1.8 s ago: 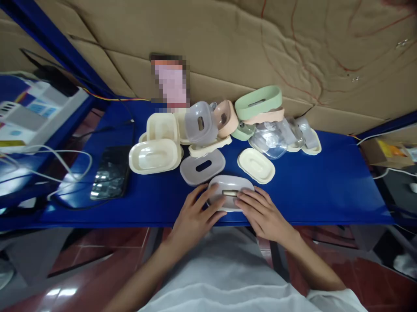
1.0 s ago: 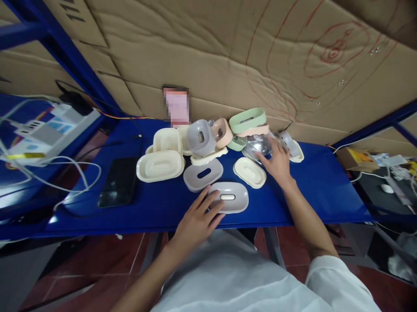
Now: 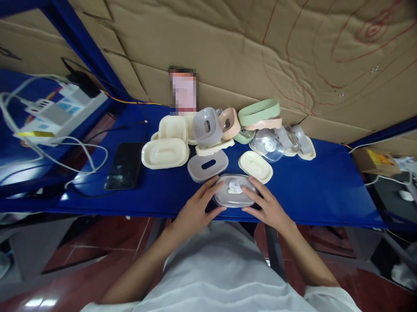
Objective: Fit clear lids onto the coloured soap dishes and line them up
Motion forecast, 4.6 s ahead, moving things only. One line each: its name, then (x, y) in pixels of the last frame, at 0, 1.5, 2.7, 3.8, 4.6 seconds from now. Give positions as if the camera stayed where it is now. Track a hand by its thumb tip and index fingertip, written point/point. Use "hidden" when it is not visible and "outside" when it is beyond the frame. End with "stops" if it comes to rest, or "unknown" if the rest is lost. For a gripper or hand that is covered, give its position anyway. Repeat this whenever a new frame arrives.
grey soap dish: (235, 193) (316, 181) stops
clear lid: (235, 189) (317, 178) stops
grey soap dish: (208, 165) (216, 175) (226, 185) (229, 186) (278, 181)
cream tray: (255, 166) (253, 167) (226, 196) hidden hidden
clear lid: (268, 144) (268, 144) (268, 144) (229, 183) (279, 179)
left hand: (222, 205)/(223, 181) (204, 190)/(205, 185) (218, 200)/(218, 194) (219, 198)/(217, 172) (218, 199)/(223, 184)
right hand: (245, 207)/(242, 188) (262, 191)/(259, 176) (239, 202)/(229, 191) (237, 201)/(232, 183) (281, 197)/(287, 180)

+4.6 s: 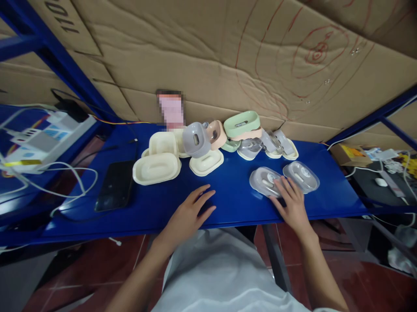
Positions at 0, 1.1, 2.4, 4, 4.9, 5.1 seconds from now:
grey soap dish: (267, 183) (280, 180) stops
clear lid: (268, 180) (281, 177) stops
grey soap dish: (196, 140) (201, 150) (216, 192) (214, 199) (316, 179) (331, 177)
cream tray: (207, 162) (214, 168) (216, 201) hidden hidden hidden
clear lid: hidden hidden (207, 139) (214, 196) (319, 174) (333, 175)
left hand: (212, 207)/(216, 192) (198, 172)/(197, 163) (209, 203)/(208, 195) (208, 208)/(205, 189) (209, 210)/(213, 191) (225, 214)/(233, 199)
right hand: (272, 198)/(275, 181) (223, 190)/(217, 183) (207, 154)/(204, 138) (226, 211)/(215, 197) (312, 196)/(323, 173) (325, 183)/(338, 174)

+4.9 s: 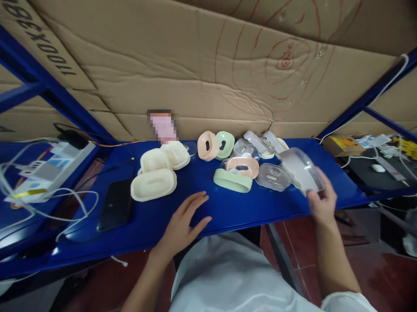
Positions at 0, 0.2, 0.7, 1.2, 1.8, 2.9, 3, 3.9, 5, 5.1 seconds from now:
grey soap dish: (298, 175) (298, 175) (296, 171) (311, 177) stops
clear lid: (298, 172) (298, 172) (296, 168) (311, 175) stops
grey soap dish: (274, 178) (274, 178) (272, 177) (282, 177) (285, 172) stops
clear lid: (274, 175) (274, 175) (273, 174) (283, 175) (285, 169) stops
grey soap dish: (302, 172) (321, 169) stops
clear lid: (302, 167) (322, 166) stops
green soap dish: (233, 180) (233, 180) (241, 182) (217, 198) (205, 196) (227, 213) (224, 210) (222, 200) (196, 214) (194, 214)
cream tray: (153, 185) (153, 185) (153, 185) (153, 185) (153, 185) (153, 185) (153, 185) (172, 198) (201, 224) (200, 224)
clear lid: (236, 168) (236, 168) (236, 168) (236, 168) (231, 172) (214, 185) (214, 185) (214, 185) (209, 176) (211, 180)
peach soap dish: (242, 167) (242, 167) (242, 167) (242, 167) (241, 167) (246, 184) (247, 189) (259, 184) stops
left hand: (207, 217)/(208, 197) (222, 218)/(229, 202) (222, 183)/(232, 174) (202, 196)/(205, 186) (206, 212)/(204, 203) (225, 232)/(225, 211) (222, 227)/(221, 211) (173, 214)/(176, 207) (196, 225)/(195, 220) (193, 226)/(193, 220)
right hand: (303, 190)/(312, 166) (318, 176)/(330, 165) (283, 181)/(284, 166) (290, 183)/(290, 170) (240, 184)/(236, 168) (260, 199)/(255, 193) (263, 204)/(257, 197) (231, 214)/(225, 206) (228, 189)/(216, 177) (222, 194)/(214, 180)

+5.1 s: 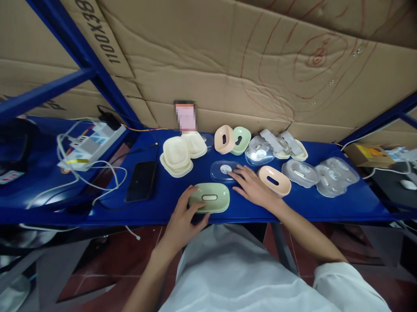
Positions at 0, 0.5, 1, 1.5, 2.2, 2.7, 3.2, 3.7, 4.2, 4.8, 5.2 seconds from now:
green soap dish: (210, 198) (216, 196) (225, 194) (294, 152) (315, 145) (318, 148) stops
clear lid: (226, 171) (221, 188) (224, 192) (294, 149) (314, 144) (318, 147) stops
peach soap dish: (274, 181) (274, 181) (274, 181) (274, 181) (274, 181) (251, 190) (245, 188) (262, 178) (237, 181) (227, 185) (221, 186)
cream tray: (176, 153) (176, 153) (176, 153) (176, 153) (176, 153) (176, 153) (176, 153) (237, 183) (231, 192) (227, 197) hidden
clear lid: (259, 153) (259, 153) (259, 153) (259, 153) (259, 153) (259, 153) (259, 153) (259, 153) (259, 153) (259, 152) (254, 172)
left hand: (205, 211)/(205, 205) (213, 210)/(205, 183) (219, 209)/(218, 185) (222, 211)/(224, 188) (223, 209)/(226, 199) (202, 186)/(195, 169) (184, 163)/(184, 161) (240, 199)/(248, 189) (229, 193)/(231, 175) (217, 199)/(222, 190) (216, 199)/(220, 191)
right hand: (234, 186)/(227, 172) (235, 203)/(224, 189) (233, 211)/(224, 199) (290, 168)/(301, 145) (306, 148)/(311, 145) (255, 205)/(248, 193) (246, 203)/(241, 192) (260, 191)/(258, 182) (233, 198)/(229, 186) (261, 170)/(260, 155) (255, 184)/(254, 172)

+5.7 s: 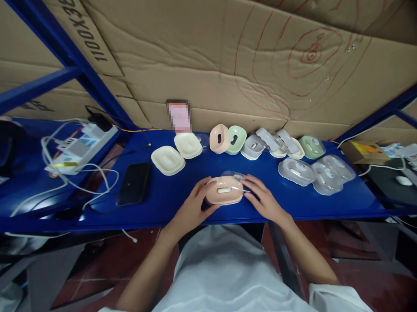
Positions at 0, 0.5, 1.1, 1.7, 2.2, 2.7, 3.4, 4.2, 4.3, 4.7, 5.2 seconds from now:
peach soap dish: (224, 192) (226, 193) (228, 193) (292, 150) (317, 142) stops
clear lid: (229, 184) (226, 188) (228, 189) (293, 146) (319, 139) stops
grey soap dish: (253, 146) (253, 146) (253, 146) (253, 146) (253, 146) (252, 146) (257, 158) (252, 159) (246, 160) (234, 166) (232, 169)
cream tray: (251, 157) (251, 157) (251, 157) (251, 157) (251, 157) (251, 163) (251, 172) (228, 175) (229, 176) (230, 179) (230, 180)
left hand: (217, 204)/(216, 182) (219, 205)/(218, 184) (219, 205)/(218, 187) (219, 203)/(220, 182) (219, 204)/(222, 192) (219, 203)/(222, 193) (241, 190)/(248, 177) (219, 185)/(221, 176) (222, 184)/(228, 169) (224, 181)/(228, 173) (224, 180)/(222, 174)
right hand: (247, 195)/(240, 180) (234, 204)/(224, 192) (233, 207)/(227, 188) (289, 162)/(304, 144) (304, 146)/(330, 140) (259, 160)/(259, 149) (257, 162)/(256, 158) (255, 170)/(251, 163) (250, 173)/(246, 165) (238, 184)/(231, 173) (238, 184)/(229, 174)

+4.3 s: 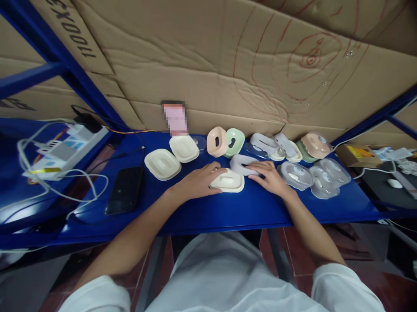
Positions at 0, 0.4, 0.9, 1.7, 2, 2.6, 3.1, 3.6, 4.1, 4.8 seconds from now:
grey soap dish: (246, 165) (233, 171) (231, 173) (230, 176) (231, 177) stops
clear lid: hidden (256, 156) (256, 156) (252, 160) (255, 161) (232, 173) stops
left hand: (220, 188)/(226, 173) (223, 186)/(227, 177) (222, 184)/(221, 179) (223, 185)/(221, 180) (223, 186)/(222, 180) (227, 188)/(230, 162) (227, 188)/(229, 162) (227, 187)/(230, 163) stops
right hand: (249, 177)/(245, 169) (237, 188)/(230, 177) (237, 189)/(228, 178) (256, 166)/(253, 158) (252, 171)/(253, 158) (236, 189)/(228, 174) (237, 188)/(231, 172) (238, 189)/(232, 173) (240, 188)/(231, 177) (291, 142)/(297, 139)

